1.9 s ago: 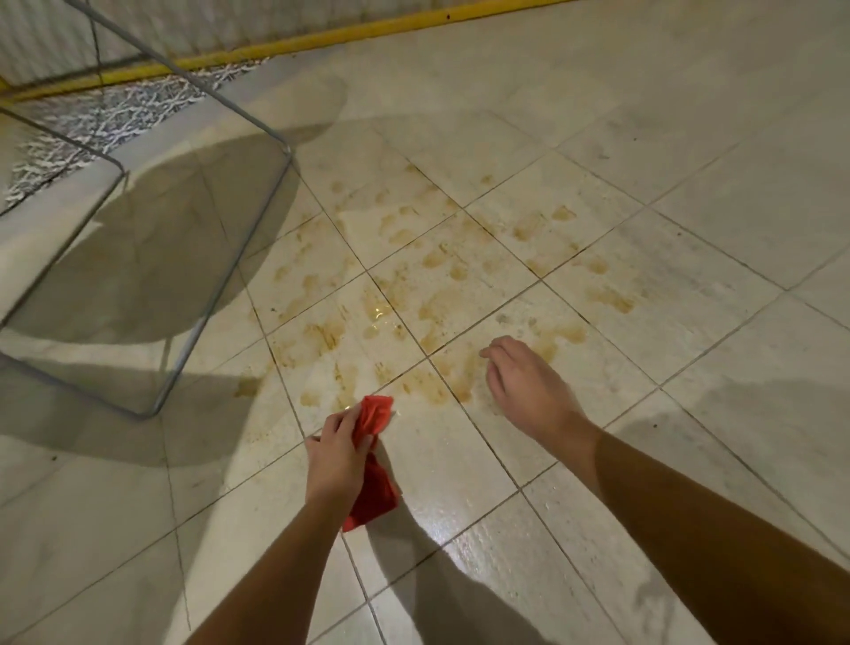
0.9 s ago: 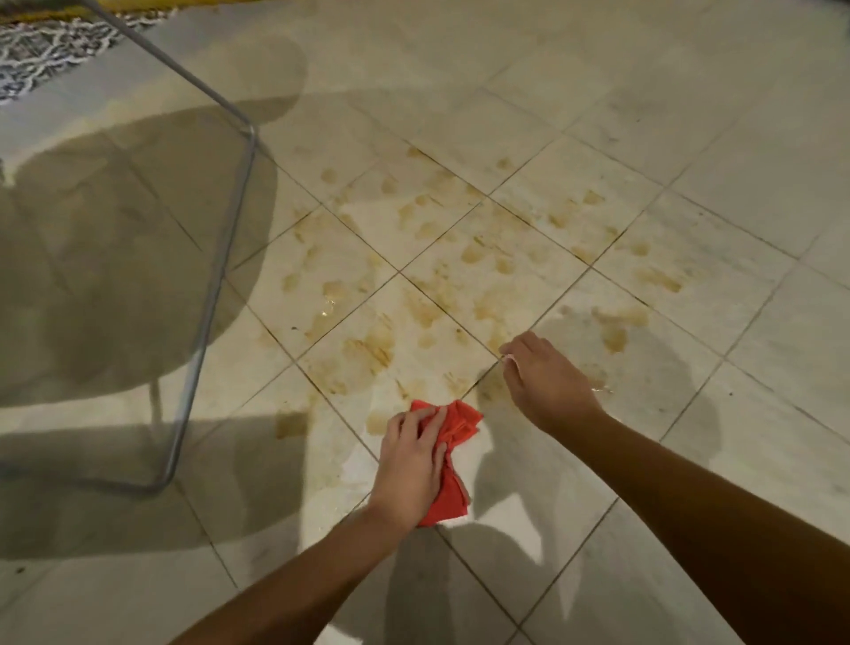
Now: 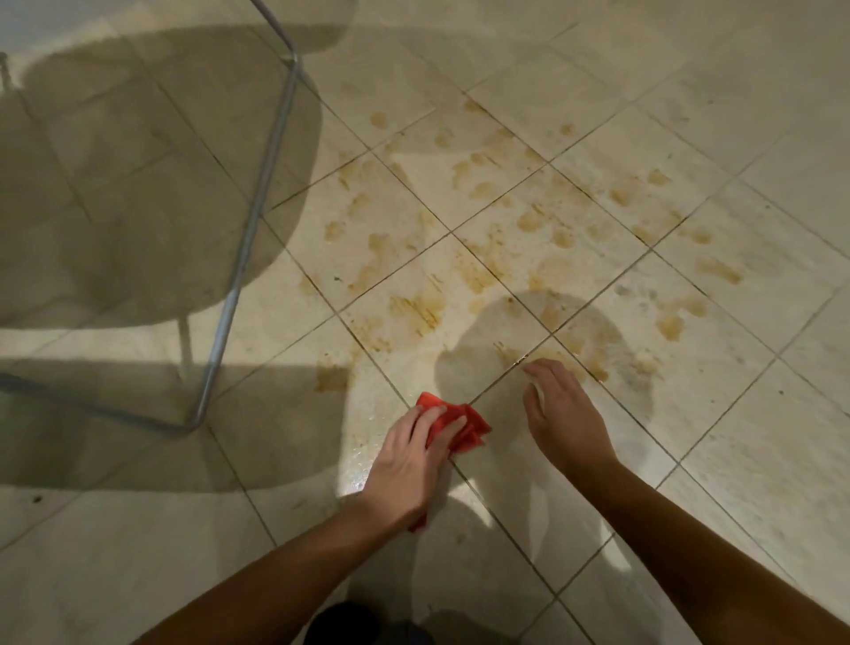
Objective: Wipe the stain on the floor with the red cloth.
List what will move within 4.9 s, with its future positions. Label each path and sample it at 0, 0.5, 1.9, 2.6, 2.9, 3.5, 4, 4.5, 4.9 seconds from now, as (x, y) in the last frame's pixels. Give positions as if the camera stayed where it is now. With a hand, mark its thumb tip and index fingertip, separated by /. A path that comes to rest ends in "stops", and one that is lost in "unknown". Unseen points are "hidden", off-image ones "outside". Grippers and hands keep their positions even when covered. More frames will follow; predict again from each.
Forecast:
red cloth: (441, 442) (370, 453) (320, 368) (316, 358) (383, 372) (410, 397) (421, 388) (396, 357) (443, 355)
left hand: (445, 447)/(456, 416) (378, 446)/(379, 416) (323, 361)/(312, 336) (316, 354)/(302, 334) (385, 365)/(388, 341) (414, 387)/(415, 353) (425, 394)/(426, 360) (402, 341)/(397, 311) (449, 348)/(450, 326)
right hand: (527, 385)/(523, 364) (508, 370)/(502, 354) (469, 352)/(464, 336) (489, 334)/(485, 318) (488, 321)/(486, 307) (499, 312)/(496, 295) (540, 313)/(537, 299) (567, 327)/(564, 311) (555, 323)/(552, 307)

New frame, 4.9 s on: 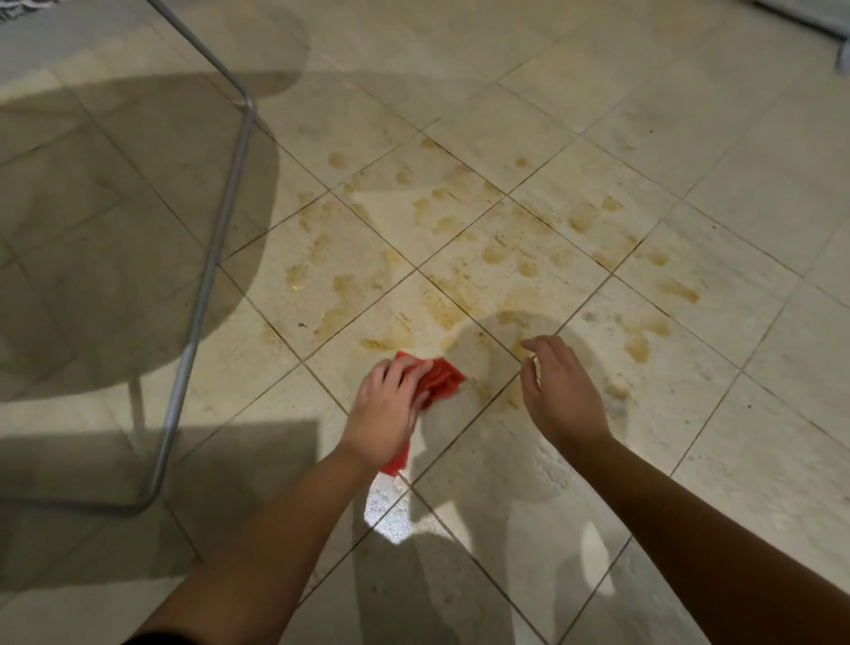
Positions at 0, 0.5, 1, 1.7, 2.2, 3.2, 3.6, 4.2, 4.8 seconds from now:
red cloth: (417, 398) (411, 419) (412, 413) (428, 425) (448, 385) (554, 424) (538, 390) (534, 401) (581, 391)
left hand: (422, 390)/(422, 366) (416, 405)/(410, 384) (422, 399)/(414, 388) (447, 407)/(440, 388) (453, 362)/(445, 340) (565, 416)/(560, 396) (563, 359)/(546, 328) (442, 340)/(438, 327) (471, 336)/(472, 326)
right hand: (526, 358)/(522, 341) (537, 356)/(533, 339) (575, 355)/(570, 338) (622, 385)/(618, 368) (633, 362)/(628, 345) (666, 392)/(663, 375) (650, 385)/(650, 366) (524, 396)/(534, 357) (558, 384)/(564, 352)

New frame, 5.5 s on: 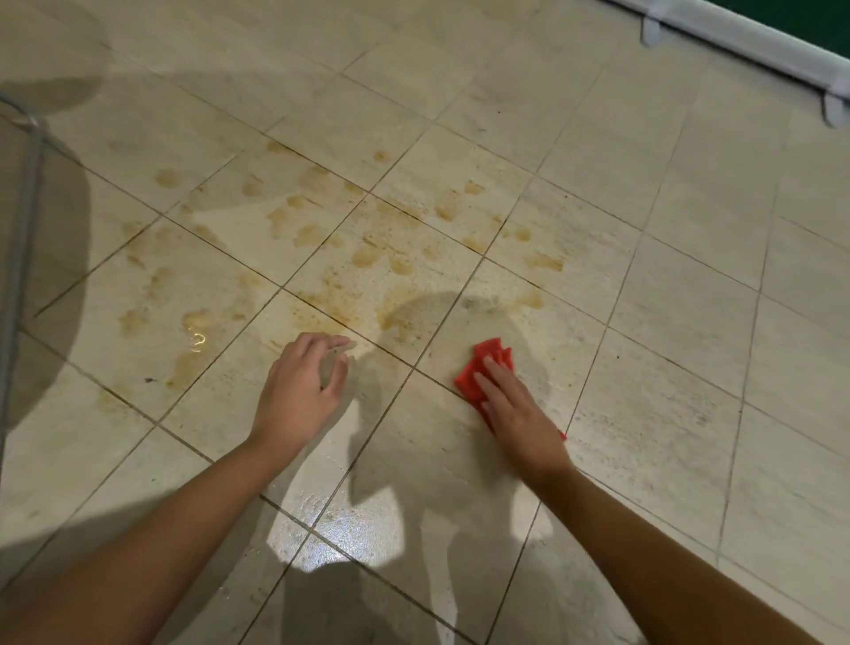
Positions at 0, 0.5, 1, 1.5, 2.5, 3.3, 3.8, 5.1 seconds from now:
red cloth: (497, 386) (449, 376) (527, 369) (518, 371) (523, 310) (527, 321) (606, 311) (551, 295)
left hand: (346, 355)/(351, 342) (328, 336)/(334, 325) (328, 318)/(338, 305) (314, 248)/(319, 234) (365, 268)/(354, 255) (433, 285)/(427, 277) (430, 286)/(425, 278) (378, 286)/(375, 276)
right hand: (483, 397)/(478, 367) (425, 380)/(420, 349) (506, 359)/(510, 330) (510, 369)/(505, 337) (508, 306)/(500, 279) (513, 324)/(505, 295) (596, 302)/(595, 279) (536, 288)/(535, 267)

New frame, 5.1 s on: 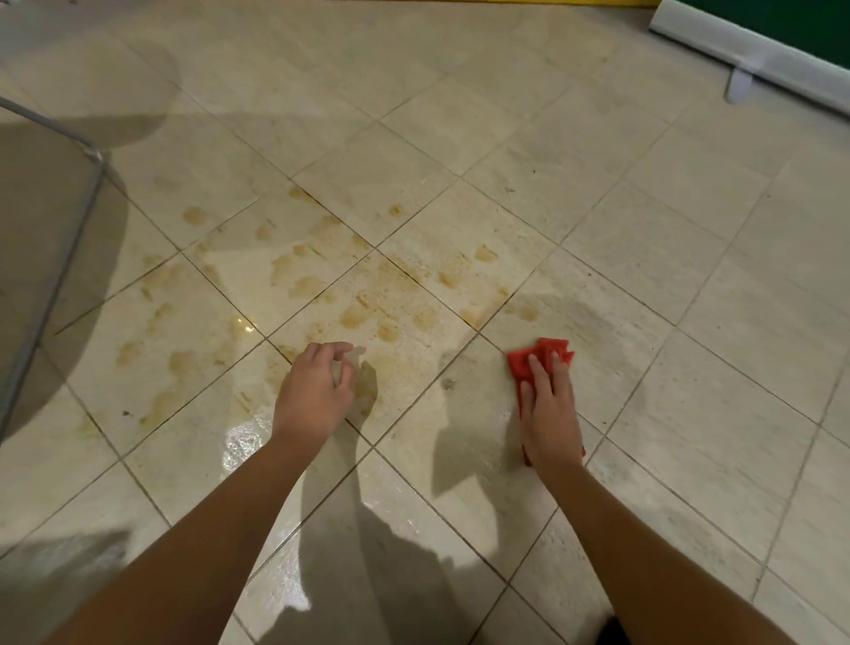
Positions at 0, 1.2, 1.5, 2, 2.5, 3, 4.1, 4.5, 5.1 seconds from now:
red cloth: (543, 390) (394, 426) (427, 381) (351, 428) (280, 421) (308, 387) (218, 428) (161, 416) (117, 411)
left hand: (345, 360)/(350, 346) (250, 383)/(259, 366) (223, 407)/(232, 389) (198, 421)/(205, 403) (164, 377)/(176, 364) (102, 434)/(123, 405) (5, 497)/(22, 472) outside outside
right hand: (526, 380)/(533, 354) (384, 440)/(372, 405) (409, 387)/(408, 344) (343, 441)/(333, 414) (267, 441)/(246, 405) (283, 386)/(286, 357) (218, 448)/(201, 420) (154, 428)/(115, 417) (105, 421)/(85, 401)

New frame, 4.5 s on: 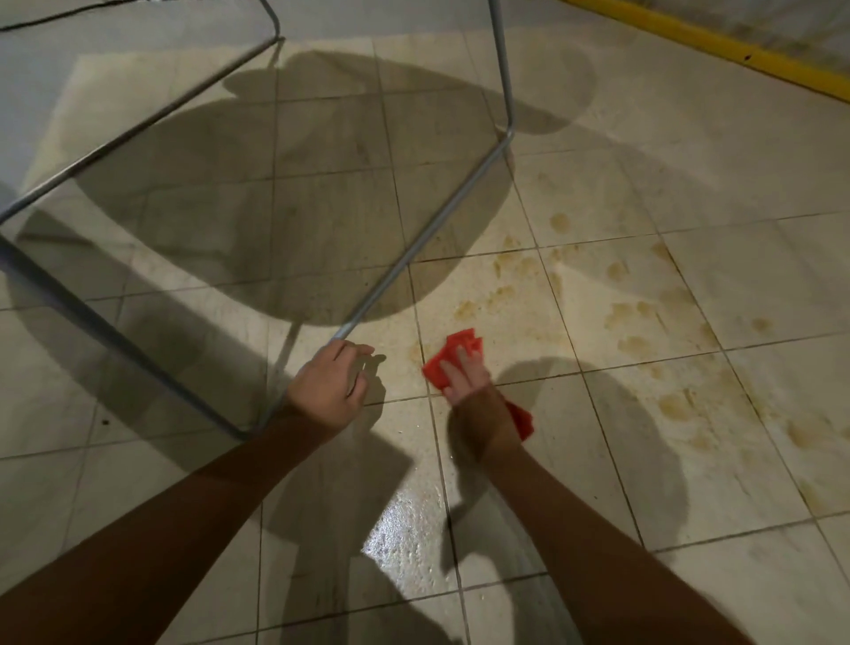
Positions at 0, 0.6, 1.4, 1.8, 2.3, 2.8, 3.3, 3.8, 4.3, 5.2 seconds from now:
red cloth: (469, 380) (439, 353) (389, 399) (475, 337) (505, 339) (470, 346) (485, 338) (560, 354) (583, 403) (715, 459)
left hand: (363, 370)/(368, 352) (339, 344)/(343, 325) (331, 332)/(338, 313) (355, 317)/(360, 302) (383, 315)/(390, 299) (383, 315)/(388, 300) (402, 321)/(408, 305) (422, 322)/(430, 304) (487, 327)/(498, 310) (564, 344)/(573, 324)
right hand: (460, 387)/(436, 357) (429, 356)/(422, 329) (379, 431)/(363, 408) (463, 347)/(460, 321) (489, 347)/(477, 326) (455, 361)/(448, 334) (471, 344)/(464, 316) (544, 354)/(543, 326) (573, 408)/(564, 378) (699, 453)/(702, 421)

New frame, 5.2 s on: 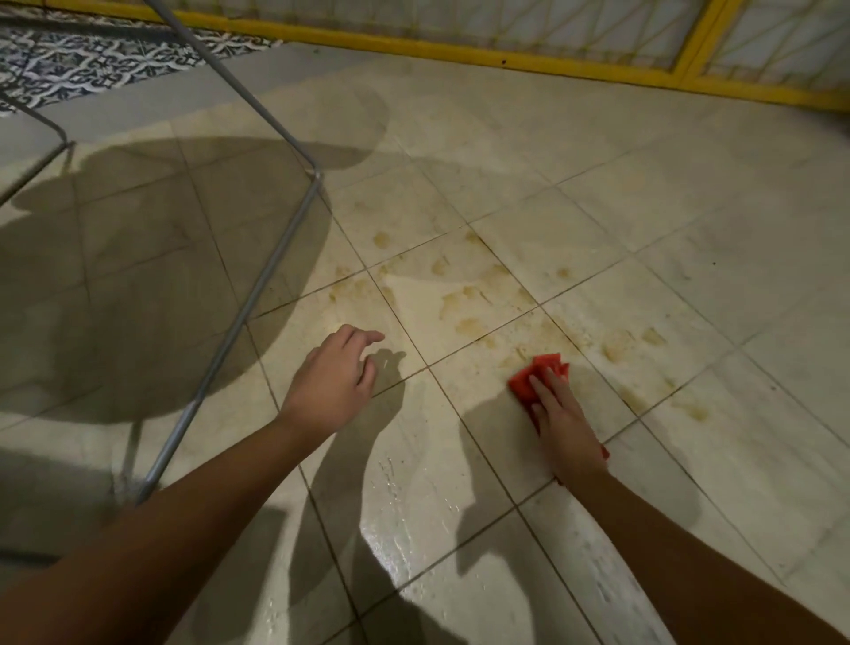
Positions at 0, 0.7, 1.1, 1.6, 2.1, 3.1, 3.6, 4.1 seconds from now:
red cloth: (550, 400) (572, 378) (565, 414) (560, 406) (641, 408) (659, 414) (663, 378) (670, 361)
left hand: (372, 352)/(382, 331) (443, 340)/(447, 322) (466, 345)/(466, 324) (506, 314)/(507, 290) (576, 309)/(577, 290) (544, 324)/(547, 310) (537, 325)/(541, 312) (529, 316)/(532, 303)
right hand: (536, 400)/(533, 371) (557, 377)/(552, 352) (561, 423)/(544, 398) (544, 410)/(530, 384) (627, 406)/(616, 377) (642, 418)/(629, 395) (646, 373)/(642, 349) (661, 351)/(660, 332)

